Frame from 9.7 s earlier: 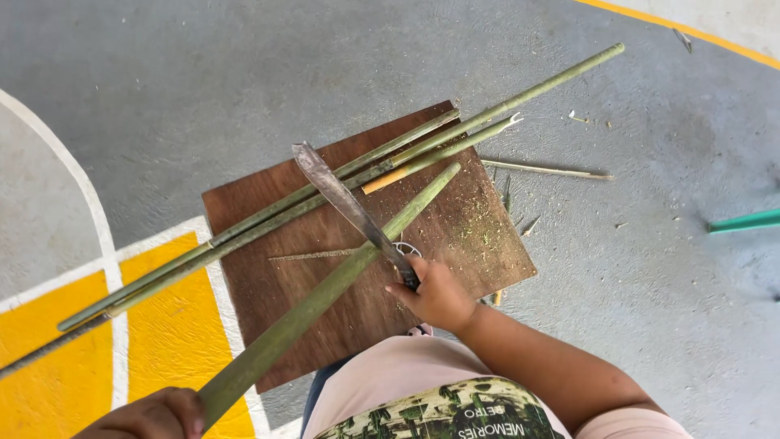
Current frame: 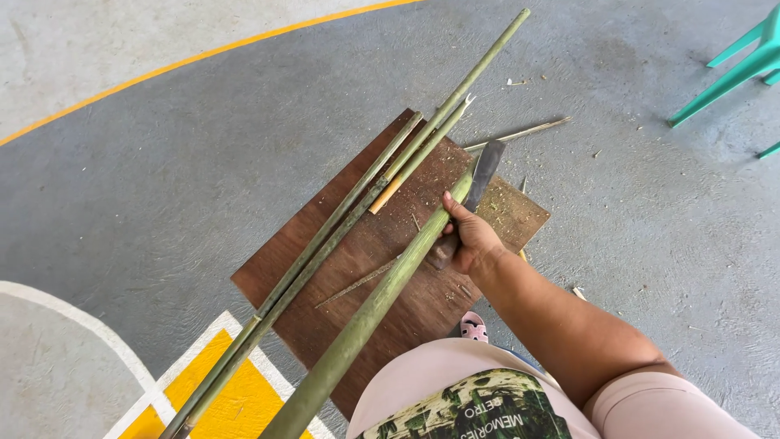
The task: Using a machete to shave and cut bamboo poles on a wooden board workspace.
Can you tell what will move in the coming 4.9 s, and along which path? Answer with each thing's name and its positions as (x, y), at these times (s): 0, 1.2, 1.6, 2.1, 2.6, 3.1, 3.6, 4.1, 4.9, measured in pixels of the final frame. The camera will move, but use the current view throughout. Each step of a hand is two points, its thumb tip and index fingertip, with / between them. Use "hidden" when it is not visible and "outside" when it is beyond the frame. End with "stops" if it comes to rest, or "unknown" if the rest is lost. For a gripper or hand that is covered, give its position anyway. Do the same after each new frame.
machete with dark handle: (470, 202) (351, 302) (428, 229) (397, 255) (387, 257) (421, 230) (413, 245) (377, 264) (410, 242)
thick green bamboo pole: (366, 320) (387, 274) (398, 277) (405, 276) (407, 270) (410, 279) (415, 268) (418, 273) (414, 282)
left hand: outside/(239, 436) (344, 355)/(323, 373) (352, 361)/(330, 377) (359, 369)/(341, 382) (359, 358)/(341, 369) (360, 365)/(343, 376) (371, 354)/(351, 366) (373, 375)/(354, 376) (365, 378)/(344, 387)
right hand: (444, 195)/(446, 212) (403, 337)/(418, 326) (449, 288)/(451, 284) (446, 305)/(446, 302) (440, 307)/(442, 303) (449, 294)/(449, 290) (446, 300)/(442, 291) (439, 305)/(435, 297) (451, 296)/(447, 287)

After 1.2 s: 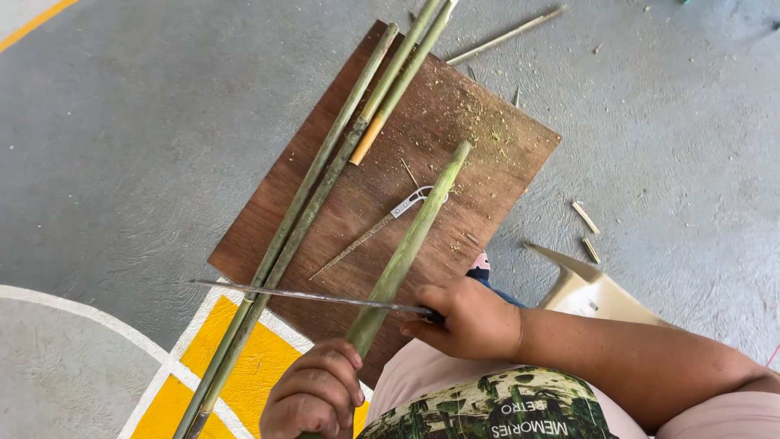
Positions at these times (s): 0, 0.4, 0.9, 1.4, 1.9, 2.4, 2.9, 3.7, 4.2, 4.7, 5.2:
machete with dark handle: (347, 301) (425, 188) (393, 226) (382, 229) (418, 192) (410, 211) (371, 245) (406, 208) (410, 214) (384, 233) (431, 196)
thick green bamboo pole: (384, 290) (398, 288) (407, 283) (408, 277) (413, 285) (417, 274) (421, 272) (417, 282) (412, 283) (382, 287) (384, 286)
left hand: (345, 415)/(325, 426) (356, 418)/(333, 429) (365, 430)/(348, 434) (363, 420)/(344, 424) (366, 425)/(349, 428) (377, 413)/(356, 420) (382, 432)/(362, 423) (374, 431)/(352, 434) (353, 424)/(337, 428) (305, 390)/(289, 415) (284, 402)/(290, 416)
right hand: (411, 333)/(426, 317) (455, 254)/(457, 247) (454, 277)/(453, 273) (448, 278)/(449, 273) (456, 262)/(456, 256) (454, 270)/(448, 258) (447, 282)/(441, 271) (459, 265)/(453, 254) (456, 266)/(452, 260) (448, 272)/(441, 266) (454, 264)/(448, 255)

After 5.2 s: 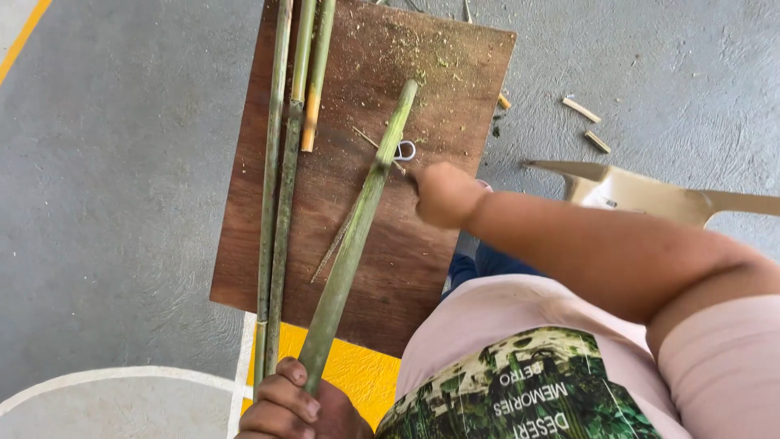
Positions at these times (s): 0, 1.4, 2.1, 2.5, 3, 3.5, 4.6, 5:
machete with dark handle: (368, 152) (329, 188) (289, 232) (339, 180) (311, 203) (344, 185) (409, 116) (442, 152)
thick green bamboo pole: (341, 276) (353, 281) (346, 280) (331, 289) (339, 284) (336, 287) (206, 365) (208, 384)
left hand: (271, 430)/(290, 432) (320, 423)/outside (307, 434)/outside (305, 429)/outside (308, 430)/outside (299, 435)/outside outside outside
right hand: (421, 211)/(413, 203) (410, 241)/(410, 229) (392, 247)/(384, 239) (403, 215)/(399, 206) (400, 232)/(396, 223) (405, 217)/(397, 209) (445, 131)/(447, 118) (471, 135)/(478, 125)

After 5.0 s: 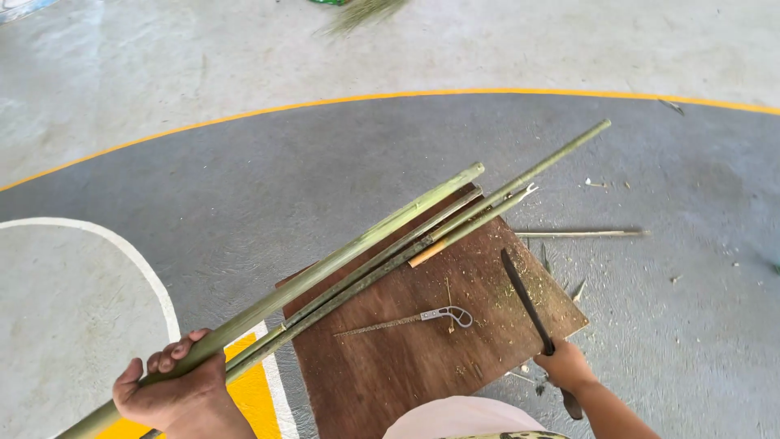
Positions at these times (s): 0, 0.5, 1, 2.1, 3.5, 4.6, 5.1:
machete with dark handle: (539, 327) (514, 307) (488, 292) (506, 282) (506, 282) (482, 272) (482, 273)
thick green bamboo pole: (286, 293) (287, 335) (284, 355) (253, 347) (342, 344) (342, 345) (328, 347)
left hand: (128, 364)/(151, 379) (142, 416)/(167, 427) outside (130, 436)/(157, 438) (281, 387)/(291, 395) (299, 387)/(306, 391) (274, 404)/(281, 409)
right hand: (537, 357)/(545, 357) (529, 332)/(538, 329) (513, 306)/(523, 288) (701, 301)/(692, 296) (515, 291)/(528, 260) (503, 308)/(504, 277) (511, 300)/(506, 277)

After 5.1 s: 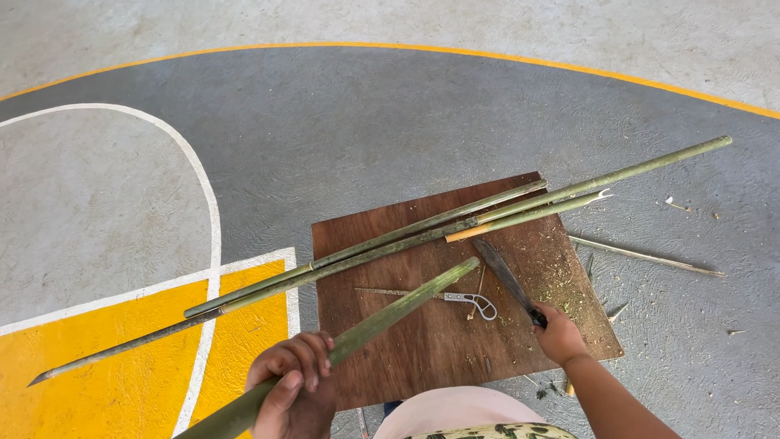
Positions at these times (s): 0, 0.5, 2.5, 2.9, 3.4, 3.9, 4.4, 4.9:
machete with dark handle: (520, 296) (543, 310) (427, 280) (424, 277) (406, 295) (453, 266) (474, 291) (485, 289)
thick green bamboo pole: (356, 337) (365, 333) (392, 320) (383, 315) (383, 321) (380, 311) (375, 314) (375, 315)
left hand: (293, 382)/(296, 385) (314, 377)/(316, 374) (298, 384)/(309, 389) (276, 356)/(283, 370) (282, 359)/(292, 372) (284, 365)/(285, 376) (274, 365)/(281, 376) (271, 361)/(274, 374)
right hand: (534, 327)/(535, 302) (536, 342)/(539, 328) (445, 352)/(440, 369) (431, 350)/(437, 355) (419, 373)/(437, 368) (454, 346)/(464, 345) (464, 357)/(477, 358) (482, 335)/(497, 345)

